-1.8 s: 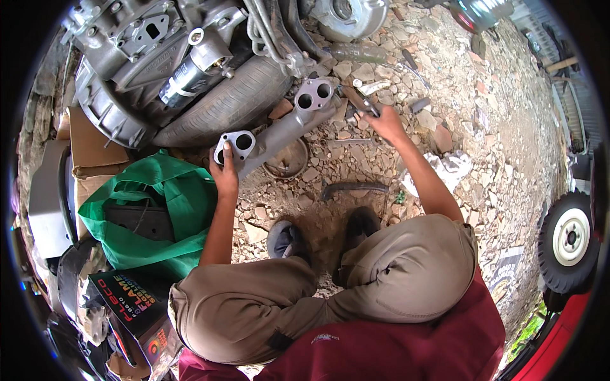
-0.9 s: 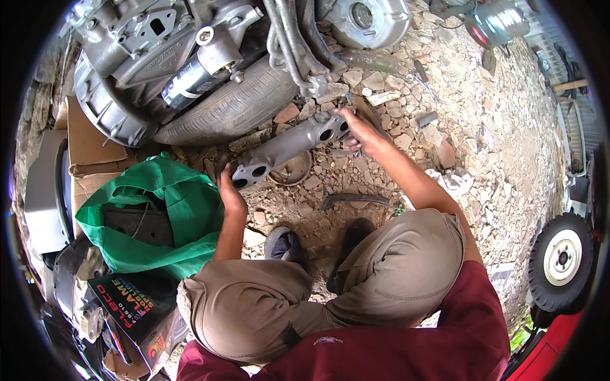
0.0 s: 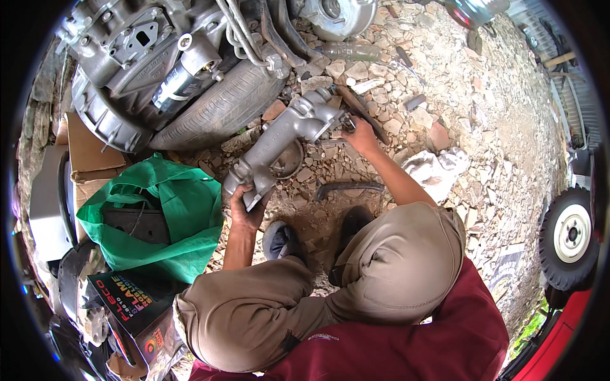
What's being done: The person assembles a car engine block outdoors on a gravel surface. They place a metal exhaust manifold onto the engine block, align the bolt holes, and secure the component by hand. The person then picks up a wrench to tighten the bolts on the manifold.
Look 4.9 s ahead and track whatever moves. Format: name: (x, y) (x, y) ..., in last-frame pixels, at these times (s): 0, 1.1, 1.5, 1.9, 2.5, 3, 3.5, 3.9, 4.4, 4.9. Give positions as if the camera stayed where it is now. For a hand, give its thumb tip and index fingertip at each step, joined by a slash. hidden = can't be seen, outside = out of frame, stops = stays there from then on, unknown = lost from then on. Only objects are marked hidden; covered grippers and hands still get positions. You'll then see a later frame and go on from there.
silver cast metal manifold: (277, 136) (276, 133) (278, 134) (273, 135) (291, 133) (292, 159) hidden hidden hidden hidden
bunch of dark metal bolts: (348, 124) (364, 133) (354, 129) (365, 122) hidden hidden hidden hidden hidden hidden
left hand: (249, 186)/(253, 173) (246, 193)/(247, 179) (246, 195)/(247, 180) (242, 198)/(243, 182) (224, 176)/(242, 168) (197, 200)/(237, 198) unknown
right hand: (342, 132)/(349, 118) (362, 123)/(353, 121) (345, 135)/(345, 127) (360, 125)/(357, 119) (356, 131)/(349, 130) (393, 151)/(384, 162) unknown

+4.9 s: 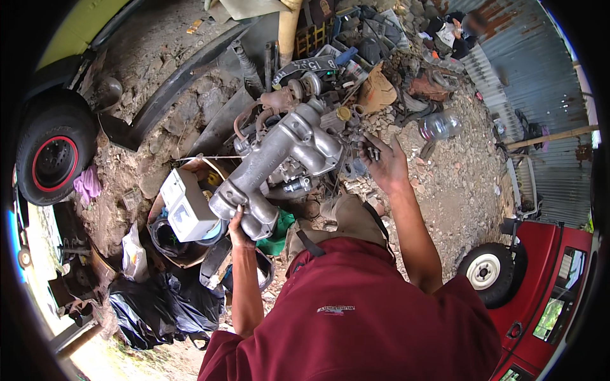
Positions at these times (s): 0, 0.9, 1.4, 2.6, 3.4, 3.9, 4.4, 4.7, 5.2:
silver cast metal manifold: (268, 156) (303, 145) (321, 108) (332, 88) (329, 83) (310, 87) (316, 91) (300, 90) (308, 93)
left hand: (239, 206)/(245, 196) (275, 181)/(272, 175) (288, 135)/(289, 128) (320, 93)/(323, 95) (279, 132)/(276, 130) (275, 134)/(275, 135) stops
right hand: (393, 134)/(366, 135) (345, 133)/(340, 134) (359, 113)/(353, 117) (363, 115)/(357, 103) (341, 89)/(345, 81) (325, 92)/(323, 81) (322, 94)/(316, 88) (318, 101)/(313, 95) (306, 100)/(300, 100)

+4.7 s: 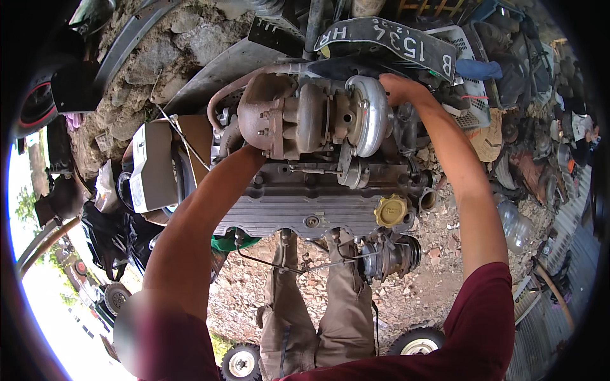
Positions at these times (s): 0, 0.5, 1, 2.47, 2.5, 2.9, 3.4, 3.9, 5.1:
silver cast metal manifold: (362, 73) (374, 87) (385, 101) hidden hidden hidden hidden hidden (277, 136)
left hand: (283, 133)/(283, 132) (281, 131)/(281, 131) (277, 131)/(275, 132) (231, 93)/(237, 94) (227, 96)/(233, 94) unknown
right hand: (383, 110)/(384, 91) (365, 96)/(356, 90) (388, 112)/(399, 115) (380, 122)/(374, 115) (371, 118)/(364, 110) (392, 121)/(387, 115) (398, 107)/(403, 110) (387, 82)/(388, 89) (393, 91)/(392, 96)

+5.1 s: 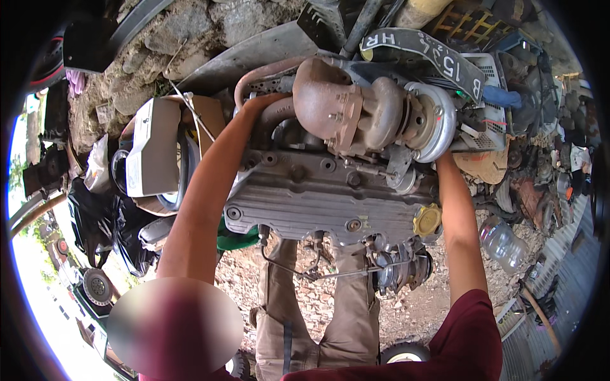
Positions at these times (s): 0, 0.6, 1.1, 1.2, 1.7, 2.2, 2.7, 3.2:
silver cast metal manifold: (297, 133) (293, 134) (290, 134) (290, 135) (294, 133) (298, 131) (298, 134) (313, 131)
bunch of dark metal bolts: hidden hidden hidden hidden hidden hidden (442, 199) (367, 202)
right hand: (422, 106)/(418, 111) (422, 110)/(418, 115) (421, 113)/(415, 118) (421, 114)/(416, 119) (420, 115)/(415, 120) (431, 117)/(424, 118) (458, 190)/(436, 174) (376, 189)/(359, 180)

